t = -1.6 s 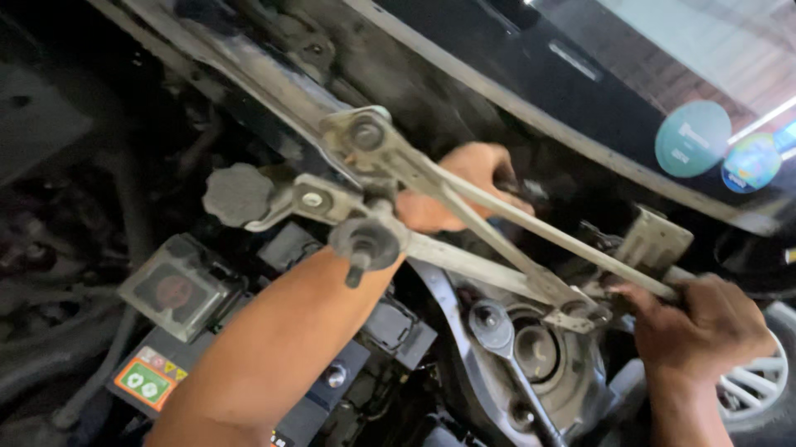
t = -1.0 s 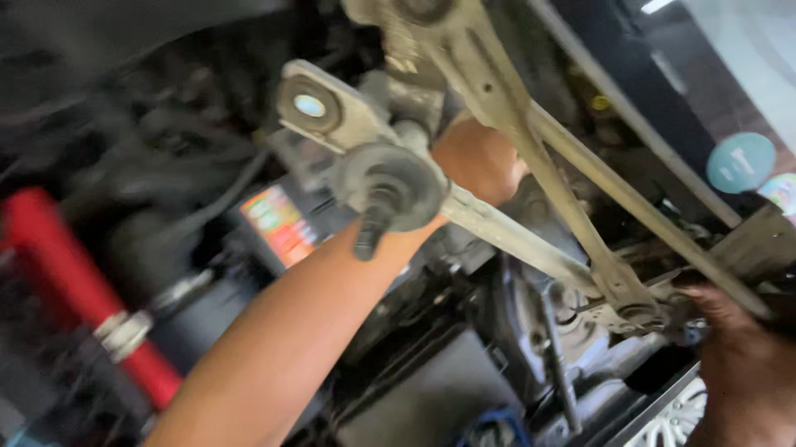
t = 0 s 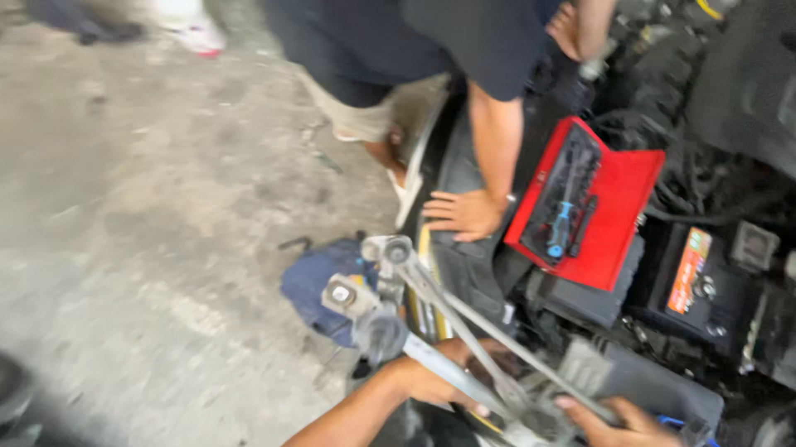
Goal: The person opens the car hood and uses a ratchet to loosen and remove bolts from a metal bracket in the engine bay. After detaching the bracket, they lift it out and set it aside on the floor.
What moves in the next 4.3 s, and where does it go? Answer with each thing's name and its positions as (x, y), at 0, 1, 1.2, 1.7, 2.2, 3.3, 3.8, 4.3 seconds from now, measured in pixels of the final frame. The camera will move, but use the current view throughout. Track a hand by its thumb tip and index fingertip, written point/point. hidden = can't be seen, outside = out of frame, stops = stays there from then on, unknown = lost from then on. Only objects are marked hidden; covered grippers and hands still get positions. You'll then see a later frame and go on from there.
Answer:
metal wiper linkage bracket: (460, 348) (402, 314) (350, 296) (218, 206) (96, 50) (134, 15) outside hidden
left hand: (484, 416)/(516, 361) (386, 329)/(394, 326) (329, 310)/(343, 300) (146, 214)/(175, 218) (12, 30)/(47, 43) (100, 12)/(106, 20) (128, 56)/(132, 62) outside
right hand: (604, 407)/(577, 390) (479, 343)/(475, 366) (428, 323)/(429, 349) (312, 230)/(325, 253) (180, 66)/(207, 93) (152, 7)/(172, 28) (127, 8)/(153, 12) outside

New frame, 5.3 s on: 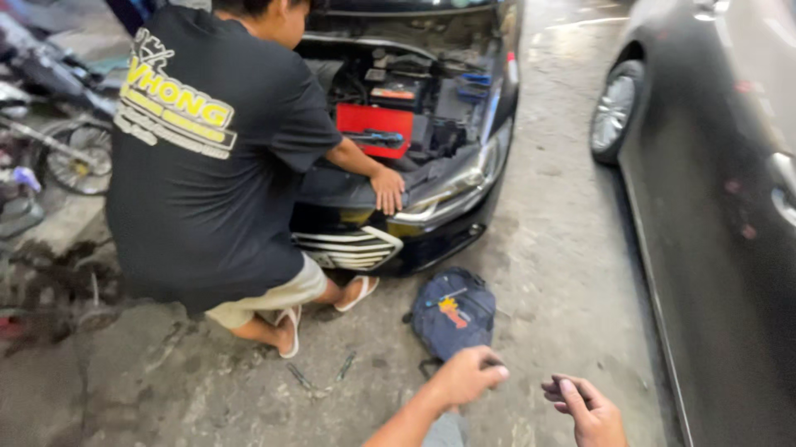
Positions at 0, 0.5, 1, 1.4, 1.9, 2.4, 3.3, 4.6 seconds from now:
ratchet wrench: hidden hidden hidden (462, 79) (462, 76) (476, 19) (483, 61) (525, 64)
socket extension bar: hidden hidden hidden hidden hidden hidden (364, 142) (487, 78)
left hand: (501, 375)/(500, 371) (494, 223)/(492, 228) (469, 177)/(466, 184) (431, 156)/(425, 163) (383, 146)/(380, 149) (378, 158)/(378, 165) (369, 134)/(369, 141) (510, 68)/(502, 71)
right hand: (569, 385)/(557, 380) (580, 277)/(569, 281) (539, 154)/(541, 165) (478, 89)/(479, 88) (476, 89)/(480, 81) (478, 32)/(475, 38) (472, 56)/(476, 67) (535, 64)/(505, 81)

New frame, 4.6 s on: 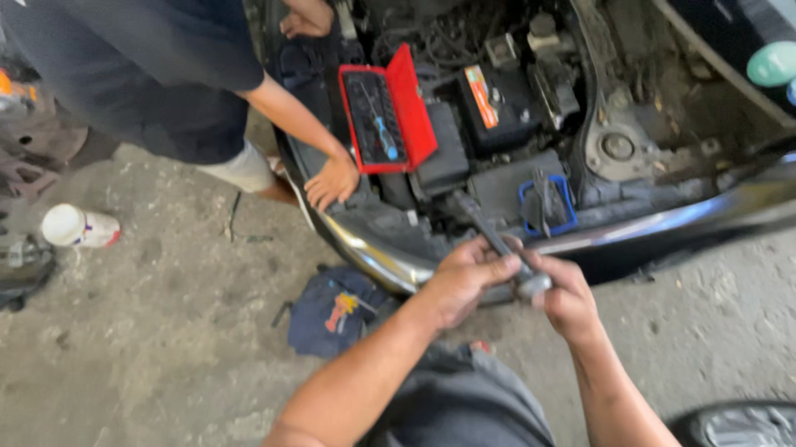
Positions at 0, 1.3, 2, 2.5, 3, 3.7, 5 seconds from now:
ratchet wrench: (532, 281) hidden hidden hidden hidden hidden (639, 105)
socket extension bar: (483, 226) (478, 294) (498, 295) (495, 292) (494, 289) (467, 231) hidden
left hand: (512, 256)/(519, 242) (382, 92)/(380, 81) (372, 88)/(381, 74) (375, 92)/(382, 90) (369, 99)/(375, 99) (473, 148)/(479, 160) (406, 223)/(415, 221)
right hand: (544, 299)/(517, 255) (494, 321)/(479, 322) (505, 318)/(488, 316) (504, 315)/(487, 311) (510, 318)/(493, 312) (506, 270)/(485, 266) (608, 128)/(650, 133)

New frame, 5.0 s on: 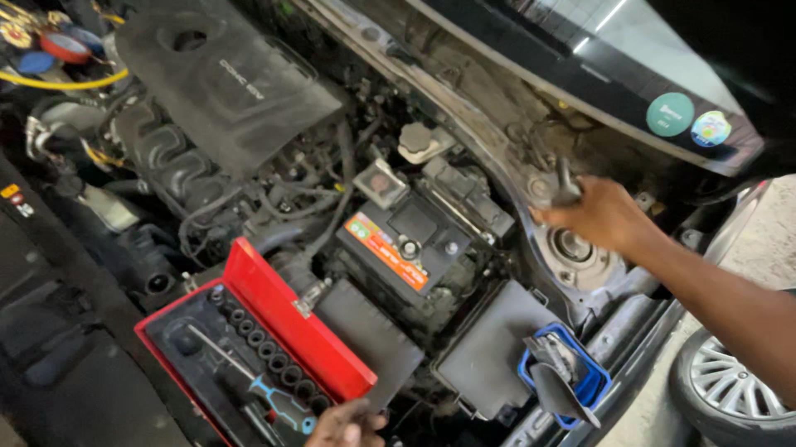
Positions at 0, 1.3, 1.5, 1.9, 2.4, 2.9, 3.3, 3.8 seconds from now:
ratchet wrench: (566, 189) (504, 110) (557, 111) (581, 115) (581, 116) (556, 65) (565, 91) (559, 75)
left hand: (355, 426)/(361, 404) (501, 127)/(482, 85) (517, 121)/(508, 77) (511, 106)/(506, 93) (517, 100)/(513, 95) (536, 113)/(514, 103) (516, 103)/(514, 100) (515, 99)/(509, 86)
right hand: (544, 221)/(578, 204) (496, 122)/(525, 116) (520, 128)/(528, 125) (602, 135)/(623, 118) (690, 89)/(645, 114) outside (620, 33)/(613, 68) outside/(633, 41)

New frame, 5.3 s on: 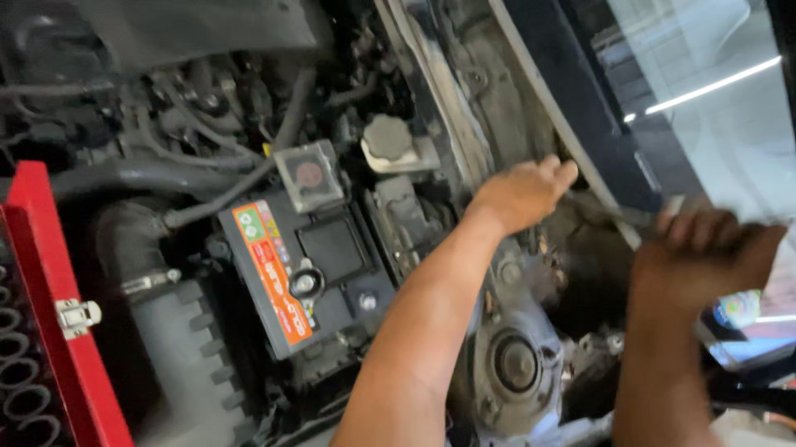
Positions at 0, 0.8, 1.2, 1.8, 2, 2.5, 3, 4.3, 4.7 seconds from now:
ratchet wrench: (622, 216) (618, 221) (621, 244) (627, 254) (629, 234) (629, 207) (635, 211) (627, 207) (635, 191)
left hand: (553, 195)/(562, 178) (554, 186)/(555, 181) (567, 195)/(574, 186) (569, 198)/(573, 192) (569, 192)/(572, 184) (555, 197)/(564, 171) (554, 191)/(567, 171) (556, 203)/(551, 171) (552, 198)/(542, 167)
right hand: (777, 230)/(718, 253) (772, 233)/(715, 262) (732, 289)/(682, 304) (744, 299)/(696, 312) (765, 268)/(717, 291) (733, 223)/(697, 235) (761, 224)/(727, 223) (729, 213)/(699, 218) (747, 186)/(731, 198)

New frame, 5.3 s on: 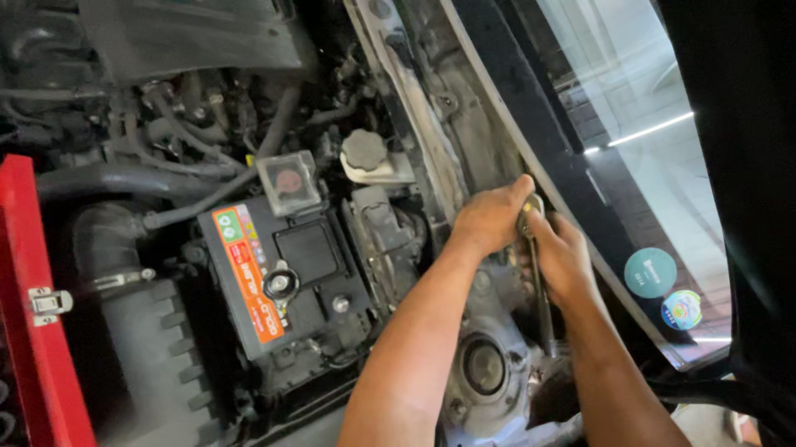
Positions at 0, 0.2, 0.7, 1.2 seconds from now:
ratchet wrench: (539, 273) (531, 215) (534, 218) (509, 219)
left hand: (518, 211)/(522, 190) (527, 211)/(531, 191) (525, 225)/(541, 210) (535, 211)/(545, 202)
right hand: (533, 219)/(527, 235) (527, 204)/(533, 219) (536, 210)/(539, 222) (505, 215)/(507, 225)

